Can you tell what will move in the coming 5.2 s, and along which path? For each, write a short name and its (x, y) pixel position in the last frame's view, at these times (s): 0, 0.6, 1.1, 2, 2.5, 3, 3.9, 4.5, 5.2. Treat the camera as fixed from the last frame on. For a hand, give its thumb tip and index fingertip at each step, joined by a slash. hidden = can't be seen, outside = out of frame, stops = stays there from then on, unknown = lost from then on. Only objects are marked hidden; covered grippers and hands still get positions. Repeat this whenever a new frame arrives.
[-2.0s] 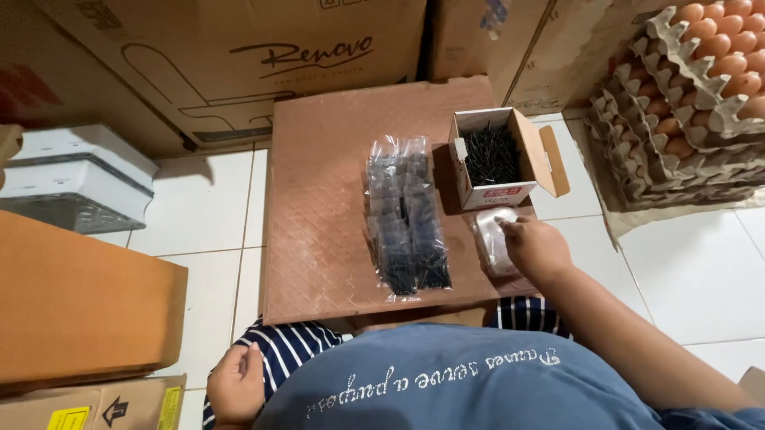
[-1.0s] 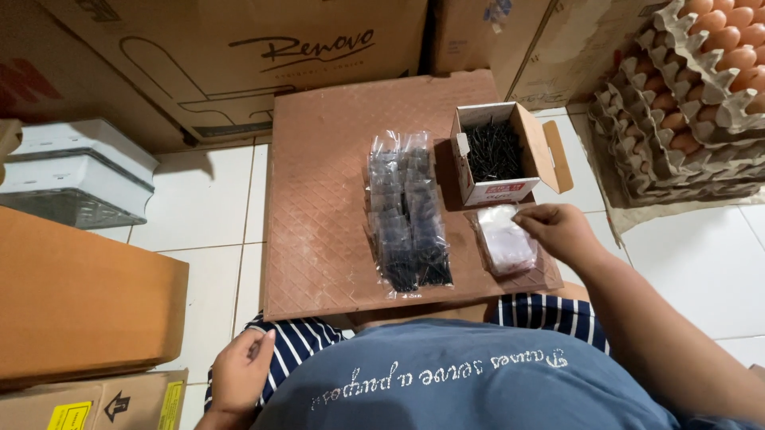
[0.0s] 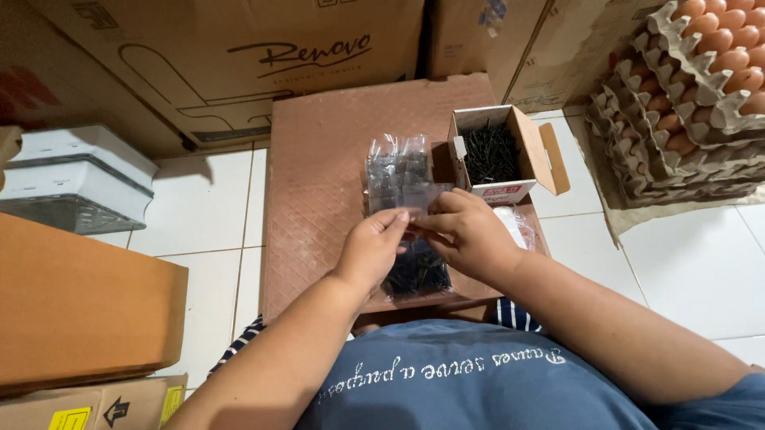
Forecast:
small clear plastic bag: (421, 203) (419, 218) (420, 235) (420, 235) (414, 249) (410, 256) (410, 244) (402, 242) (402, 243)
left hand: (403, 214)/(414, 210) (411, 230)/(417, 230) (421, 240)/(420, 231) (415, 252)/(410, 241) (428, 261)/(427, 241) (429, 268)/(434, 244) (418, 274)/(416, 256) (406, 266)/(408, 249) (408, 266)/(408, 250)
right hand: (424, 233)/(420, 228) (429, 225)/(430, 214) (427, 227)/(427, 226) (434, 239)/(430, 235) (430, 248)/(425, 245) (418, 267)/(412, 260) (452, 224)/(438, 210) (495, 182)/(494, 172) (494, 178)/(488, 173)

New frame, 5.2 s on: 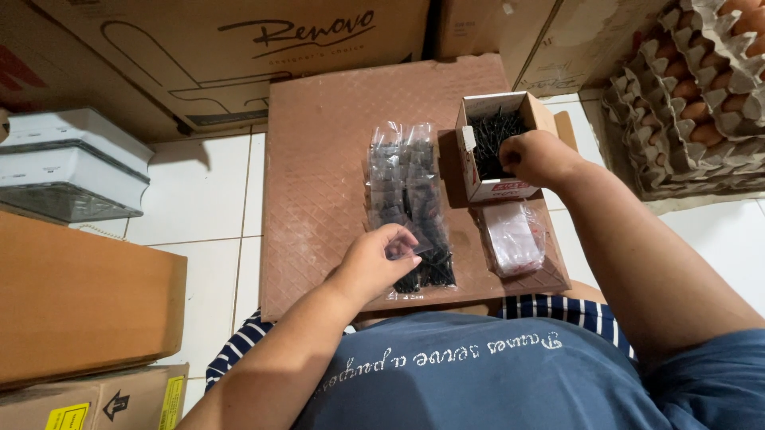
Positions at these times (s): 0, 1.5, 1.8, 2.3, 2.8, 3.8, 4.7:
small clear plastic bag: (409, 239) (416, 240) (418, 240) (424, 234) (421, 230) (425, 233) (421, 239)
small bunch of black nails: hidden (439, 225) (430, 238) (432, 233) (461, 207) (436, 230) (423, 246)
left hand: (415, 264)/(415, 247) (424, 271)/(423, 243) (417, 271)/(421, 233) (415, 234)/(428, 220) (416, 230)/(428, 214) (424, 231)/(433, 216) (425, 232)/(437, 220)
right hand: (506, 168)/(501, 162) (454, 223)/(452, 213) (438, 240)/(440, 235) (450, 238)/(448, 227) (472, 209)/(476, 195) (445, 232)/(449, 225) (460, 256)/(443, 244)

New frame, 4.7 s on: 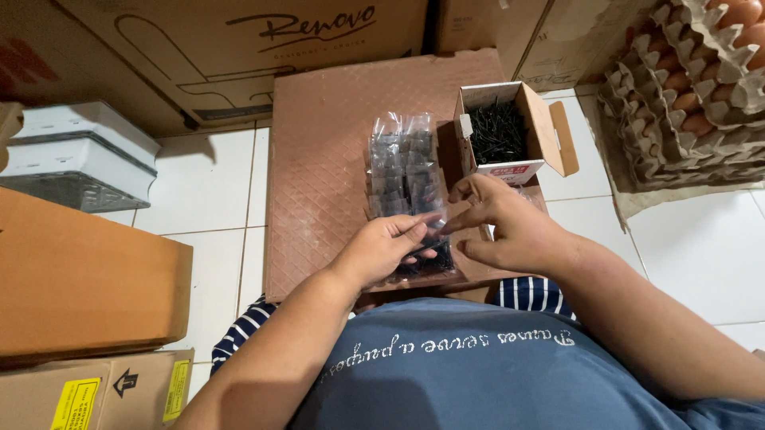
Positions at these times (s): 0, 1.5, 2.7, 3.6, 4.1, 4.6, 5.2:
small clear plastic bag: (423, 231) (412, 205) (412, 205) (417, 207) (424, 216) stops
small bunch of black nails: (426, 238) (407, 220) (406, 220) (413, 224) (421, 231) stops
small bunch of black nails: hidden hidden hidden (471, 184) (439, 212) (434, 216) (453, 202)
left hand: (427, 223)/(439, 212) (399, 203)/(408, 198) (399, 204)/(409, 198) (402, 205)/(413, 195) (416, 212)/(425, 204) (413, 212)/(424, 201) (409, 210)/(422, 202)
right hand: (462, 245)/(445, 234) (512, 145)/(512, 133) (514, 149)/(511, 150) (480, 188)/(482, 178) (452, 216)/(454, 209) (447, 221)/(445, 212) (470, 205)/(474, 192)

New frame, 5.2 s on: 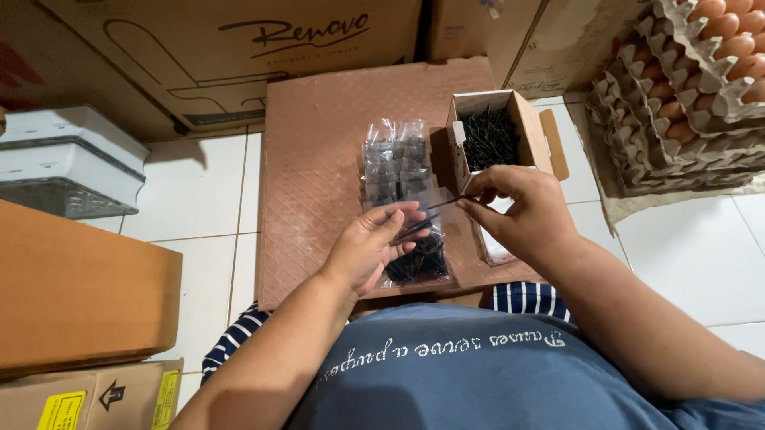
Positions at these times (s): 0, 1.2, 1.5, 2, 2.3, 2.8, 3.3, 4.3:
small bunch of black nails: (445, 203) (428, 233) (427, 236) (422, 239) (416, 234) (404, 228) stops
left hand: (401, 211)/(414, 203) (417, 216)/(427, 209) (415, 217)/(426, 211) (418, 218)/(428, 211) (407, 212)/(417, 205) (390, 208)/(401, 201) (390, 208)/(400, 200) (387, 202)/(398, 194)
right hand: (461, 206)/(464, 193) (443, 233)/(442, 220) (446, 238)/(442, 225) (435, 235)/(438, 230) (452, 224)/(446, 214) (500, 155)/(498, 148) (492, 152)/(489, 148) (504, 148)/(506, 141)

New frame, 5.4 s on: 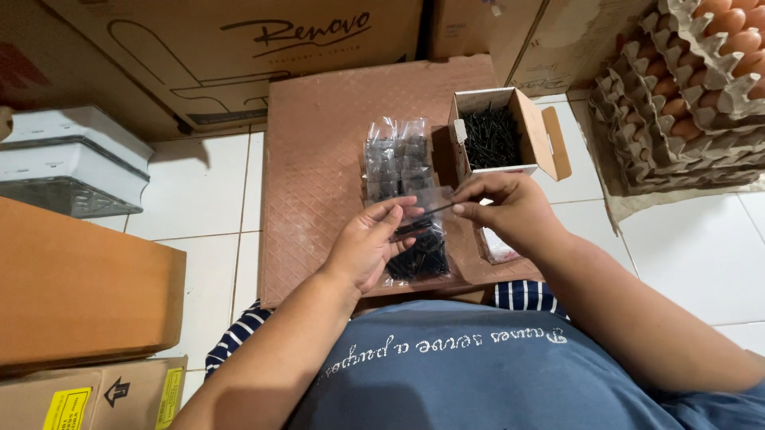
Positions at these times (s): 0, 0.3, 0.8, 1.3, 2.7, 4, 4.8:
small clear plastic bag: (418, 213) (420, 215) (420, 221) (417, 211) (422, 216) (410, 204) (402, 202)
small bunch of black nails: (439, 209) (430, 216) (427, 222) (478, 196) (432, 218) (406, 215) (399, 214)
left hand: (399, 206)/(410, 198) (406, 208)/(416, 198) (408, 211)/(419, 203) (398, 204)/(408, 194) (414, 208)/(424, 199) (391, 195)/(402, 184) (383, 193)/(394, 183)
right hand: (450, 211)/(453, 199) (441, 219)/(443, 202) (437, 227)/(437, 213) (482, 190)/(487, 176) (445, 219)/(445, 209) (472, 159)/(471, 144) (497, 136)/(494, 128)

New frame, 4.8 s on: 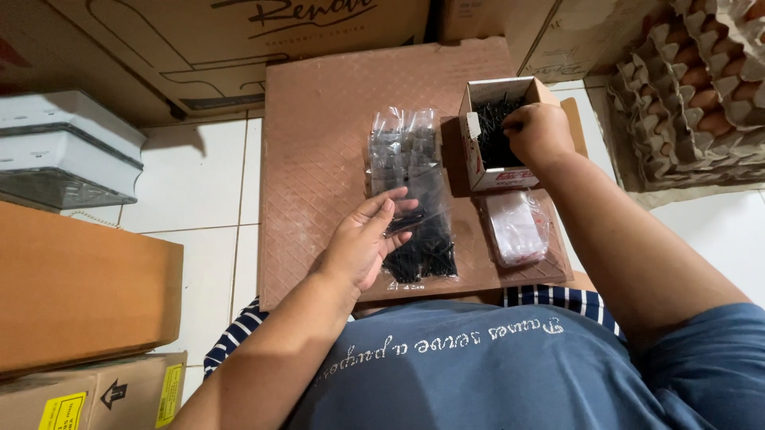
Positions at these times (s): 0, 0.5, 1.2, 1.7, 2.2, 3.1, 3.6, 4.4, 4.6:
small clear plastic bag: (409, 208) (409, 208) (418, 221) (434, 235) (431, 232) (435, 228) (433, 235) (439, 244) (439, 243)
small bunch of black nails: (405, 221) (405, 222) (415, 234) hidden hidden hidden hidden hidden hidden
small bunch of black nails: hidden hidden (488, 205) (450, 233) (445, 230) (459, 219) (441, 240) (440, 253) (437, 255)
left hand: (389, 199)/(400, 187) (387, 202)/(399, 188) (397, 212)/(411, 198) (421, 224)/(434, 213) (416, 221)/(430, 210) (422, 216)/(435, 205) (420, 217)/(433, 207) (429, 229)/(444, 218) (432, 231)/(447, 220)
right hand: (510, 130)/(507, 122) (521, 124)/(516, 109) (501, 204)/(512, 173) (468, 237)/(474, 206) (465, 231)/(470, 204) (470, 221)/(491, 215) (454, 237)/(461, 229) (462, 263)/(461, 247) (470, 245)/(465, 233)

